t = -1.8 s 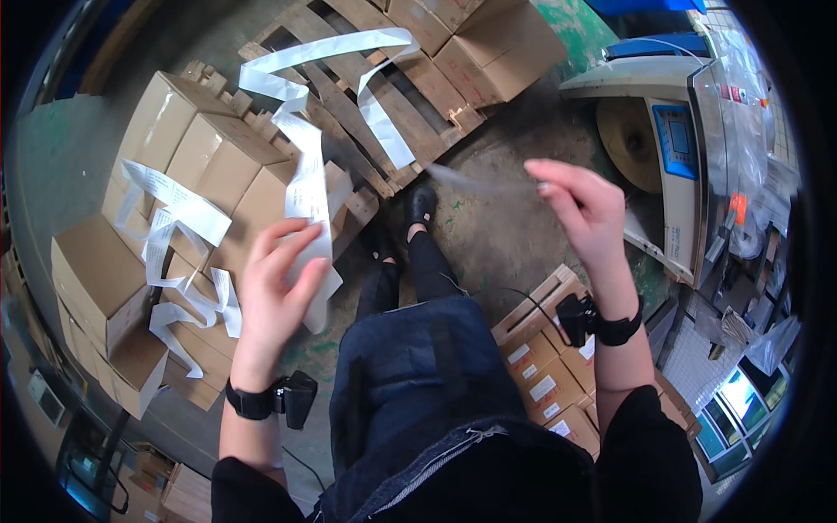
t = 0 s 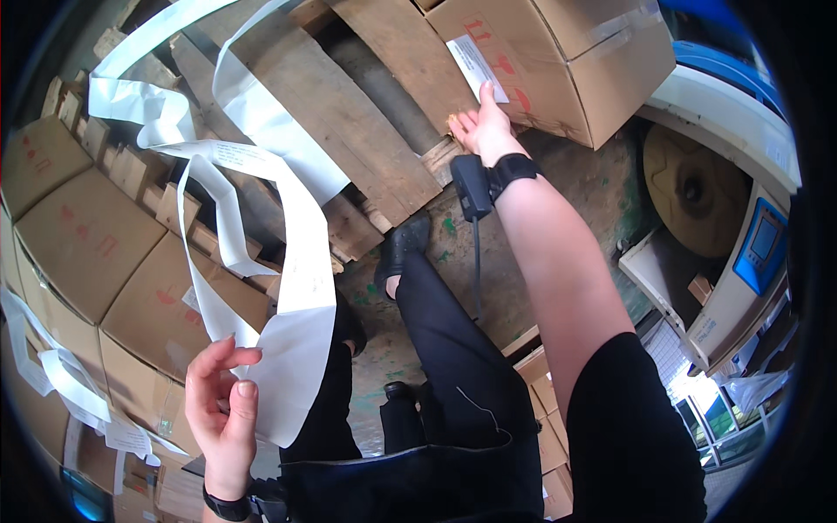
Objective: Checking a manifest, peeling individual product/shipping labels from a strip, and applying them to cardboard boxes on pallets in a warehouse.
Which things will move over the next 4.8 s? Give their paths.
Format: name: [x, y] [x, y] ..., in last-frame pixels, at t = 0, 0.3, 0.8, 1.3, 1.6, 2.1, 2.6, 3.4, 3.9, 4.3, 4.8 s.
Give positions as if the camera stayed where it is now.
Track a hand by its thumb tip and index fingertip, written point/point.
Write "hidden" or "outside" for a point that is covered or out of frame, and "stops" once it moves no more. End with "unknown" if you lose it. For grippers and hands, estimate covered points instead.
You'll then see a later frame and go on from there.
long white label backing strip: [303, 242] [254, 266] hidden hidden hidden hidden hidden hidden hidden hidden hidden
white printed label: [476, 68] [482, 50] [482, 50] [482, 50] [482, 50] hidden hidden hidden hidden hidden hidden
left hand: [250, 380]/[227, 339] [204, 448]/[182, 397] unknown
right hand: [481, 85]/[477, 100] [459, 62]/[472, 62] [577, 385]/[555, 354] unknown

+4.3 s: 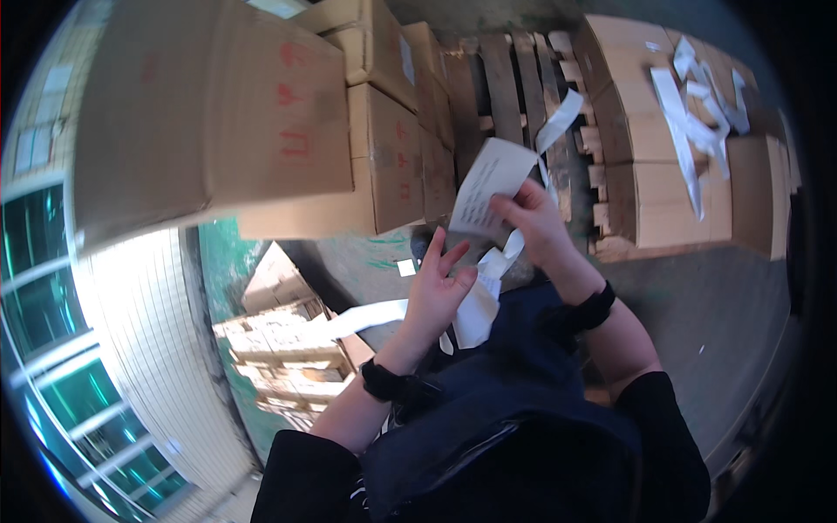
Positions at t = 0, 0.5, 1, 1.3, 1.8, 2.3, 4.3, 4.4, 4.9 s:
long white label backing strip: [479, 301] [438, 283] [434, 272] [435, 275] [423, 307] [438, 293] [471, 273] [469, 277] [452, 276]
white printed label: [492, 187] [424, 167] [419, 163] [412, 165] stops
white printed label: hidden hidden hidden hidden hidden hidden [488, 218] [476, 217] [448, 175]
left hand: [471, 268]/[453, 235] [431, 307]/[424, 283] [430, 301]/[426, 276] [432, 301]/[428, 276] [409, 303]/[403, 298] [424, 303]/[425, 299] [474, 247]/[478, 245] [467, 254]/[460, 243] [433, 279]/[426, 263]
right hand: [493, 201]/[487, 185] [422, 166]/[417, 165] [418, 161]/[411, 161] [407, 168]/[417, 156] [397, 167]/[417, 140] [444, 262]/[450, 237] [506, 230]/[501, 219] [478, 227]/[476, 220] [443, 177]/[441, 177]

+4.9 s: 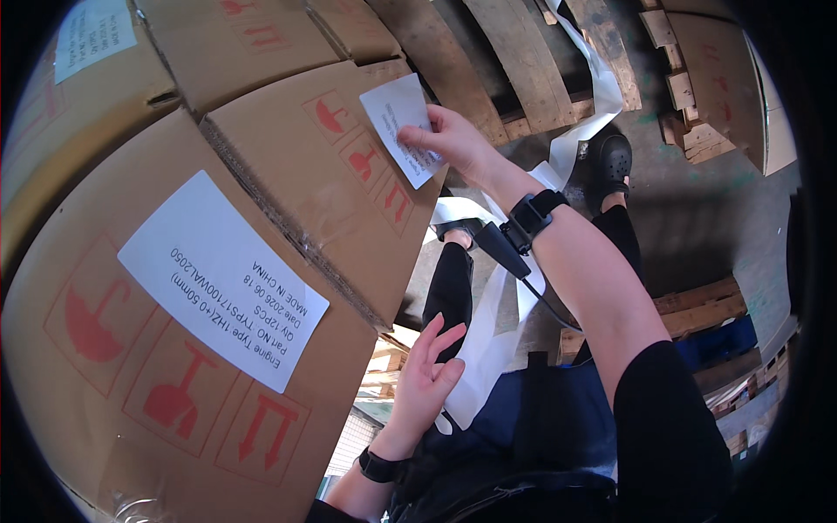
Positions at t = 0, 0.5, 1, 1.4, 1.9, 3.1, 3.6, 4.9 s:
long white label backing strip: [490, 333] [490, 326] [473, 317] [555, 310] [581, 273] [532, 286] [499, 258] [548, 346]
white printed label: [403, 128] [385, 138] stops
white printed label: hidden hidden [467, 255] [563, 272] [581, 341] [485, 107] [432, 99] [428, 101]
white printed label: hidden hidden hidden hidden [574, 238] [558, 232] [515, 237] [570, 296]
left hand: [458, 362]/[437, 317] [462, 361]/[444, 317] [453, 360]/[457, 349] [527, 396]/[520, 349] [565, 376]/[572, 361] [495, 332]/[459, 280] [467, 328]/[446, 286] [508, 447]/[512, 418]
right hand: [396, 135]/[396, 124] [402, 168]/[422, 125] [460, 172]/[462, 142] [557, 343]/[553, 308] [614, 361]/[612, 352] [500, 120]/[502, 118] [434, 103]/[443, 103] [574, 348]/[590, 289]

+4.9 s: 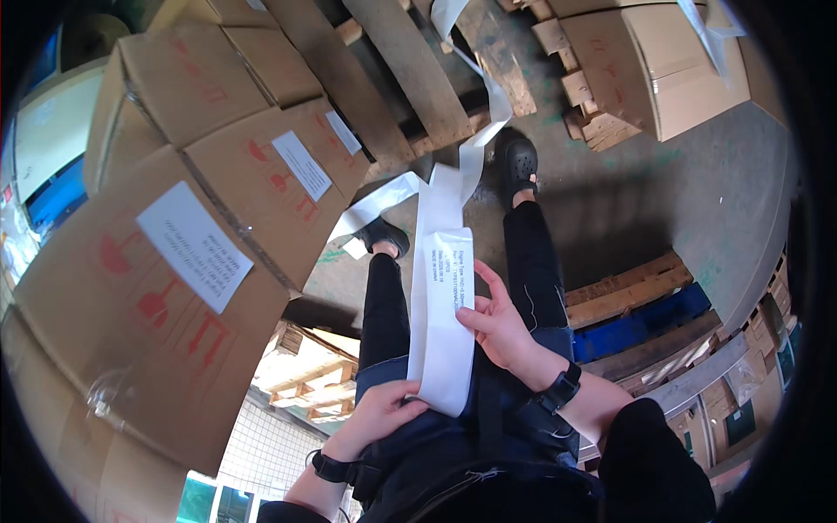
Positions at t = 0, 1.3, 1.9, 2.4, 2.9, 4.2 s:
long white label backing strip: [441, 314] [396, 363] [367, 429] [235, 324] [276, 292] [256, 340]
white printed label: [452, 271] [624, 426] [320, 275] [285, 51] [232, 66] [211, 76]
left hand: [425, 407]/[426, 382] [378, 427]/[352, 346] [316, 375]/[330, 342] [240, 443]/[222, 435] [217, 469]/[207, 470] [233, 490]/[212, 486]
right hand: [460, 311]/[474, 265] [691, 390]/[711, 363] [468, 262]/[426, 192] [308, 65]/[318, 68] [236, 73]/[253, 76] [293, 177]/[280, 163]

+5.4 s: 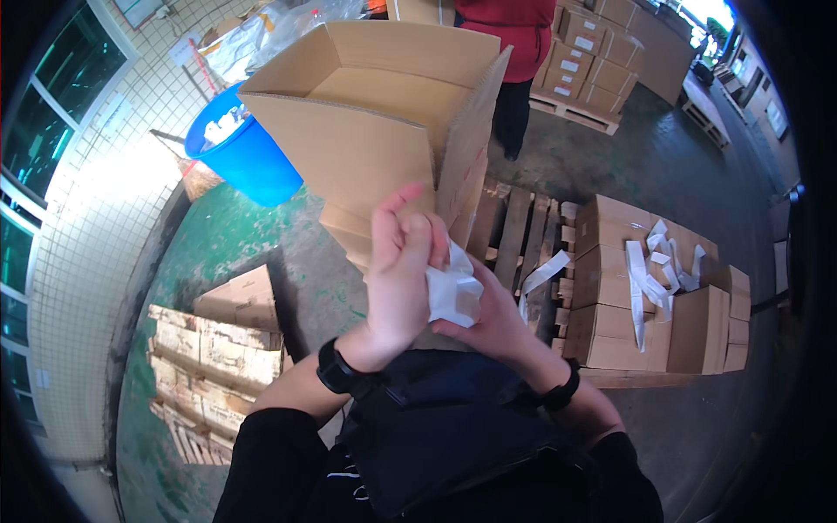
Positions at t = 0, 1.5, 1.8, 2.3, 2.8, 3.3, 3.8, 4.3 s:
long white label backing strip: [452, 288] [500, 395] [507, 370] [414, 212] [146, 30] [202, 219] [320, 349] [134, 276]
left hand: [422, 218]/[418, 186] [489, 393]/[521, 374] [520, 396]/[529, 347] [395, 10]/outside unknown
right hand: [434, 332]/[453, 253] [518, 420]/[516, 411] [507, 386]/[508, 372] [518, 388]/[545, 298] [431, 274]/[502, 217] [518, 192]/[522, 178] [320, 312]/[318, 284] [368, 318]/[368, 306]

